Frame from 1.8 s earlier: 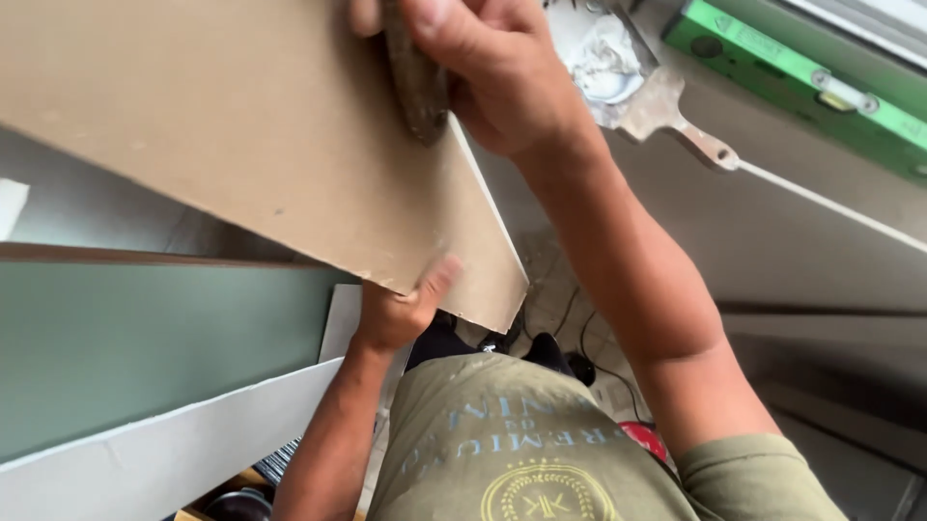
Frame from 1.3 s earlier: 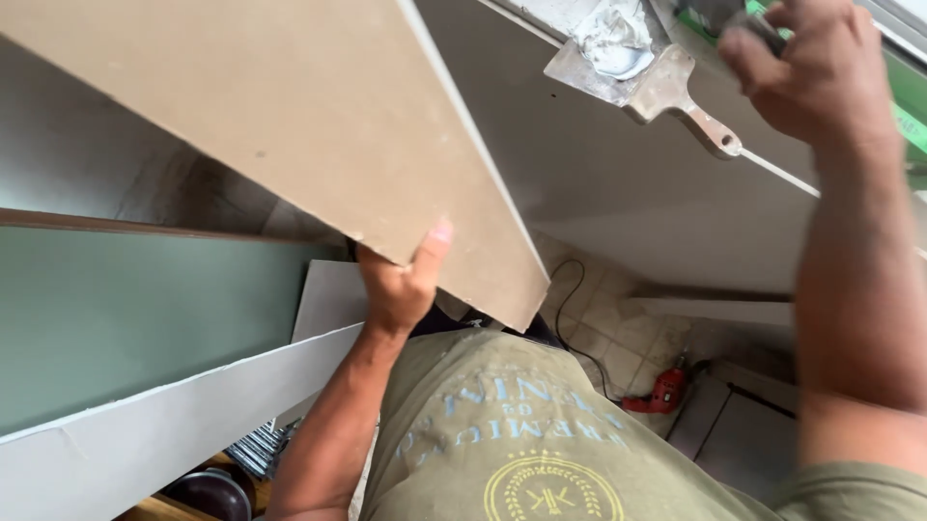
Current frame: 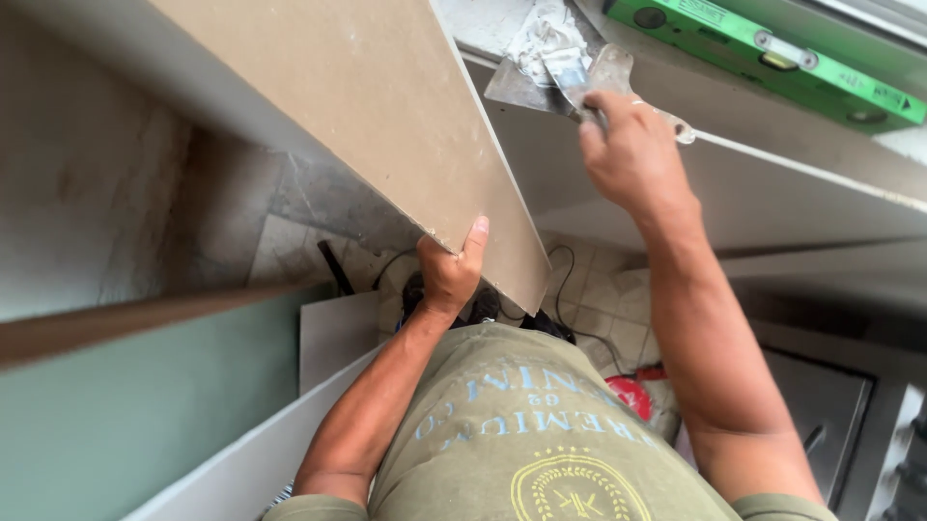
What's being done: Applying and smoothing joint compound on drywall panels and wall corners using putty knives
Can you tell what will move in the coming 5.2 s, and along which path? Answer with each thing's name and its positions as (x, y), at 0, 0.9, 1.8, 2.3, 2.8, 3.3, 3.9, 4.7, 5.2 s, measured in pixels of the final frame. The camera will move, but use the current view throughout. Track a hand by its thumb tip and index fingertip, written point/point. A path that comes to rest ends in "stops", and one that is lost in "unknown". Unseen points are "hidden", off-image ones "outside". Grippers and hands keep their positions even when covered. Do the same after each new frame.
long narrow drywall strip: (362, 80) (403, 48) (401, 46) (440, 96) (445, 128) (399, 143) (418, 150) (407, 131) (402, 127)
narrow putty knife: (579, 94) (578, 69) (624, 46) (526, 135) (547, 171) (692, 128) (608, 95) (585, 61) (608, 45)
left hand: (479, 220)/(476, 212) (469, 214)/(468, 205) (480, 204)/(477, 193) (496, 213)/(481, 203) (520, 230)/(509, 215) (490, 260)/(486, 246) (492, 253)/(488, 241) (481, 244)/(481, 234) (478, 241)/(477, 228)
right hand: (587, 120)/(584, 101) (568, 96)/(583, 50) (604, 89)/(634, 50) (553, 186)/(546, 151) (576, 210)/(564, 188) (677, 170)/(689, 127) (624, 121)/(617, 98) (586, 77)/(593, 54) (598, 78)/(616, 43)

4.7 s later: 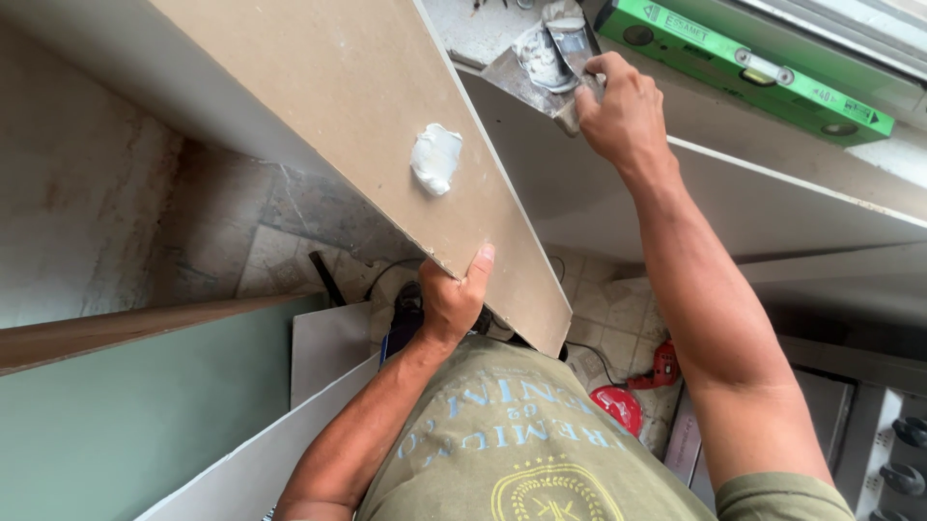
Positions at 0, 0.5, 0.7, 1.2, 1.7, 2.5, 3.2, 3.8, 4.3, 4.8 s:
long narrow drywall strip: (413, 137) (408, 134) (410, 134) (382, 184) (456, 213) (495, 234) (608, 334) (719, 434) (663, 416) (691, 422)
narrow putty knife: (582, 72) (605, 57) (626, 68) (578, 273) (639, 346) (633, 383) (716, 487) outside outside outside
left hand: (485, 247)/(484, 237) (482, 244)/(481, 232) (484, 242)/(479, 228) (470, 244)/(449, 225) (461, 245)/(421, 222) (484, 248)/(467, 214) unknown
right hand: (584, 87)/(589, 66) (595, 88)/(613, 55) (607, 107)/(652, 55) (581, 304)/(587, 284) (636, 375)/(644, 357) (629, 416)/(638, 399) (702, 468)/(696, 459) outside outside outside

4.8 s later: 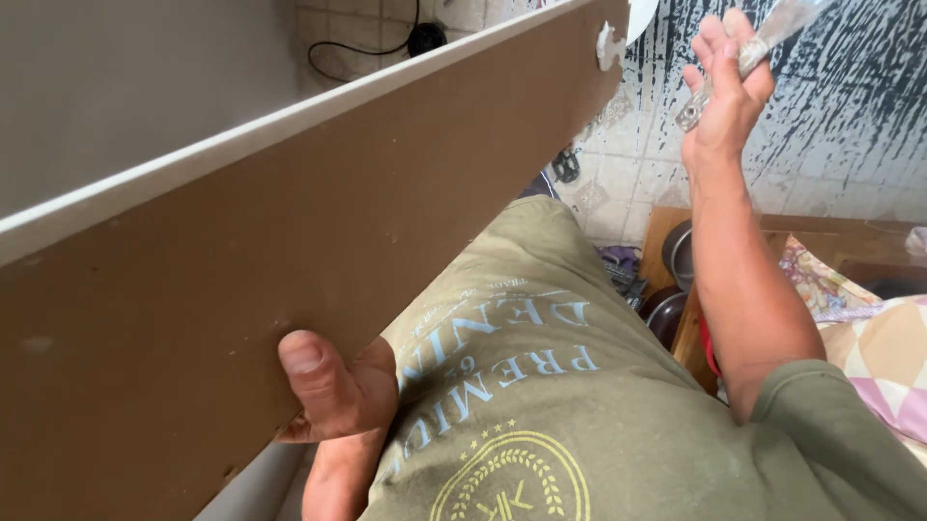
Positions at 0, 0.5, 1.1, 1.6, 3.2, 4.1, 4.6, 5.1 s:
long narrow drywall strip: (217, 275) (287, 152) outside outside outside hidden hidden hidden
narrow putty knife: (750, 55) outside outside outside outside outside outside outside
left hand: (310, 329)/(252, 295) (441, 176)/(362, 165) outside outside outside (181, 217)/(194, 218) outside (40, 239)/(49, 222)
right hand: (729, 43)/(734, 18) outside outside outside outside unknown

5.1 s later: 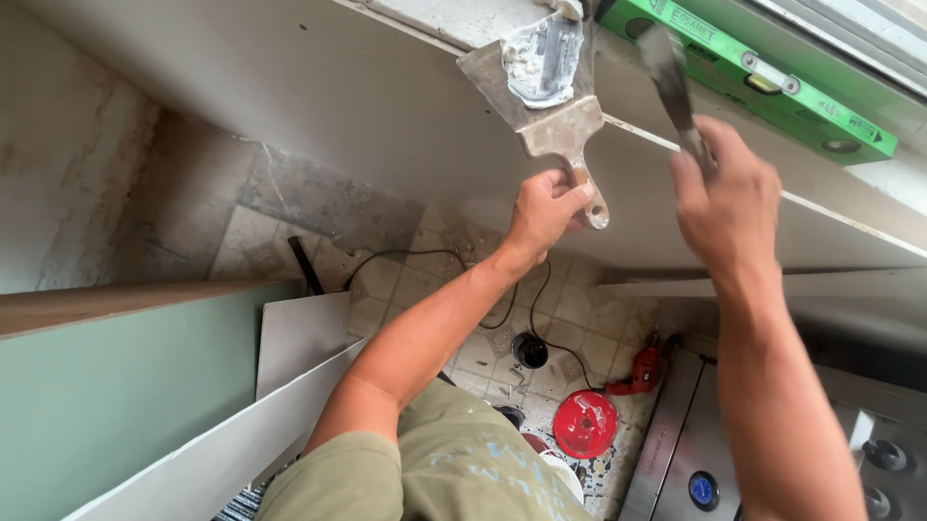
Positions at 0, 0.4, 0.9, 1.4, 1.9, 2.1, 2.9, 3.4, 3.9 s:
narrow putty knife: (681, 113) (641, 40) (655, 46) (639, 55) (602, 79) (584, 50) (598, 90) (597, 4) (594, 13)
wide putty knife with wooden handle: (555, 116) (555, 119) (531, 123) (486, 107) (456, 89) (451, 86) (449, 76) (412, 79) (427, 69)
left hand: (590, 188)/(591, 190) (587, 193)/(589, 194) (542, 204)/(545, 205) (486, 197)/(491, 198) (431, 163)/(445, 164) (422, 163)/(436, 172) (432, 153)/(445, 157) (390, 167)/(392, 184) (406, 142)/(405, 161)
right hand: (683, 161)/(686, 141) (651, 67)/(662, 67) (663, 70)/(668, 47) (648, 90)/(657, 50) (622, 89)/(616, 72) (603, 69)/(597, 47) (637, 106)/(619, 107) (617, 32)/(616, 7) (618, 60)/(620, 22)

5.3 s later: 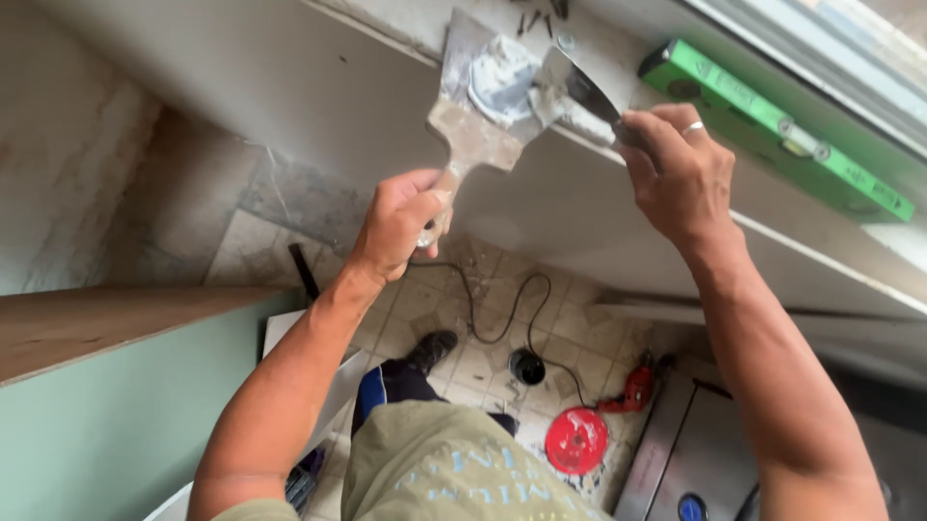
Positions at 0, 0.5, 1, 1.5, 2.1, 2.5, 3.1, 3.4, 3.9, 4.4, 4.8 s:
narrow putty knife: (601, 109) (584, 141) (601, 87) (640, 150) (594, 116) (627, 108) (730, 175) (888, 394) outside outside outside
wide putty knife with wooden handle: (479, 127) (440, 123) (467, 134) (391, 114) (369, 133) (372, 136) (478, 169) (732, 294) (877, 514) outside outside
left hand: (445, 197)/(455, 206) (416, 203)/(434, 186) (439, 225)/(464, 203) (380, 225)/(404, 196) (352, 250)/(377, 216) (351, 255)/(376, 212) (456, 274)/(469, 258) (665, 353)/(670, 352) outside/(800, 517) outside outside
right hand: (624, 143)/(624, 117) (629, 162)/(611, 162) (609, 140)/(618, 106) (658, 173)/(657, 151) (616, 133)/(614, 112) (639, 123)/(637, 103) (714, 219)/(738, 187) (856, 423)/(888, 425) outside outside outside

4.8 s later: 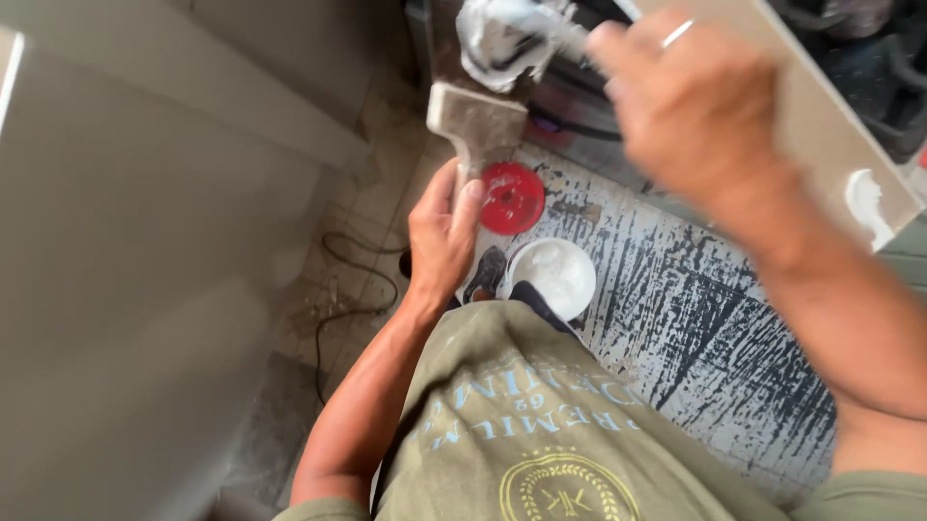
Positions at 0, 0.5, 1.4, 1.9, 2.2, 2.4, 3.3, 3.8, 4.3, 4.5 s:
narrow putty knife: (568, 35) outside outside outside outside outside outside outside outside outside
wide putty knife with wooden handle: (478, 101) (525, 38) outside outside outside outside outside outside outside outside
left hand: (473, 185)/(473, 159) (509, 116)/(516, 101) outside outside outside outside outside outside outside outside
right hand: (606, 53)/(612, 44) outside outside outside outside outside outside outside outside outside

